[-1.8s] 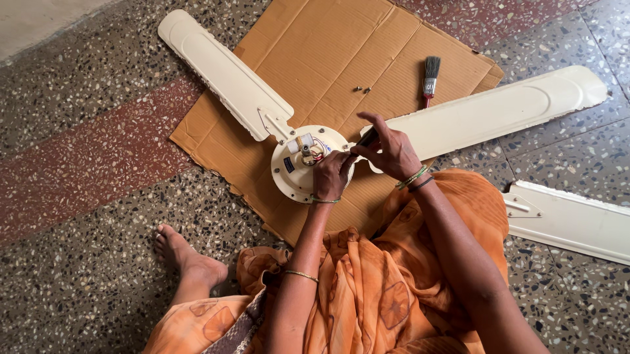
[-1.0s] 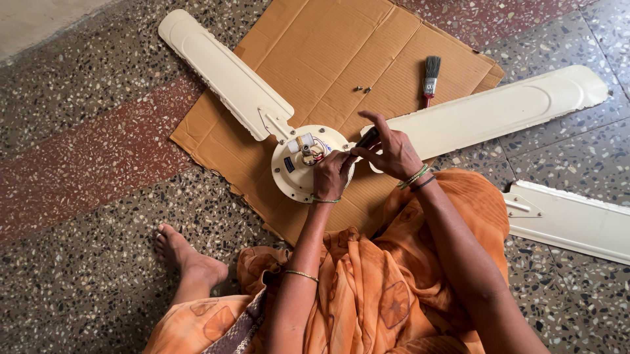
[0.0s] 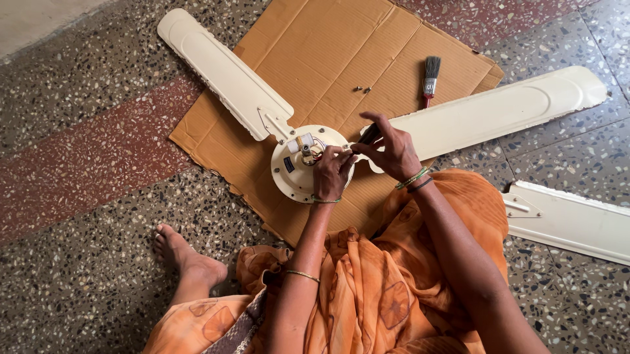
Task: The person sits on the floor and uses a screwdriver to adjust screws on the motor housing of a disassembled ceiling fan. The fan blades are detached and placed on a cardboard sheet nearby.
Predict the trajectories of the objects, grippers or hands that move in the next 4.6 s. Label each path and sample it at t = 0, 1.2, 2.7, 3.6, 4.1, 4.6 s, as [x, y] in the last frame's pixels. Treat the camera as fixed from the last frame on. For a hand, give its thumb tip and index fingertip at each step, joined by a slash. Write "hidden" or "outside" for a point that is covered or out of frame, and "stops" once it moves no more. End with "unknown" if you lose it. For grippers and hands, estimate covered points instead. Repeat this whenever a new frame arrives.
right hand: [356, 147]/[363, 116] [350, 153]/[350, 123] [350, 154]/[350, 123] [352, 150]/[355, 120] stops

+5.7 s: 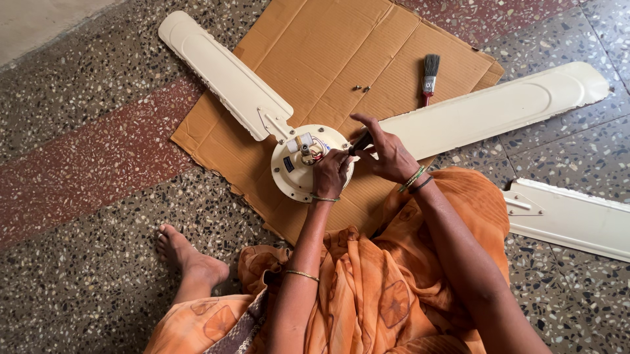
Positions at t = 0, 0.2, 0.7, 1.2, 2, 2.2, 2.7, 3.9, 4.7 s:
black-handled screwdriver: [359, 144] [361, 142] [363, 144] [361, 141] [364, 145] [364, 146] [365, 147] [380, 171] [398, 168]
left hand: [351, 156]/[348, 154] [352, 156]/[349, 155] [353, 156]/[350, 154] [353, 156]/[350, 153] [355, 157]/[351, 155] [356, 157]/[352, 156] [356, 158]/[352, 155] [363, 175]/[360, 173] [379, 177]/[377, 180]
right hand: [354, 154]/[353, 115] [354, 152]/[358, 114] [354, 154]/[360, 112] [355, 149]/[358, 117] [359, 153]/[359, 119] [362, 154]/[360, 117] [363, 156]/[361, 126] [375, 174]/[397, 152] [392, 171]/[399, 166]

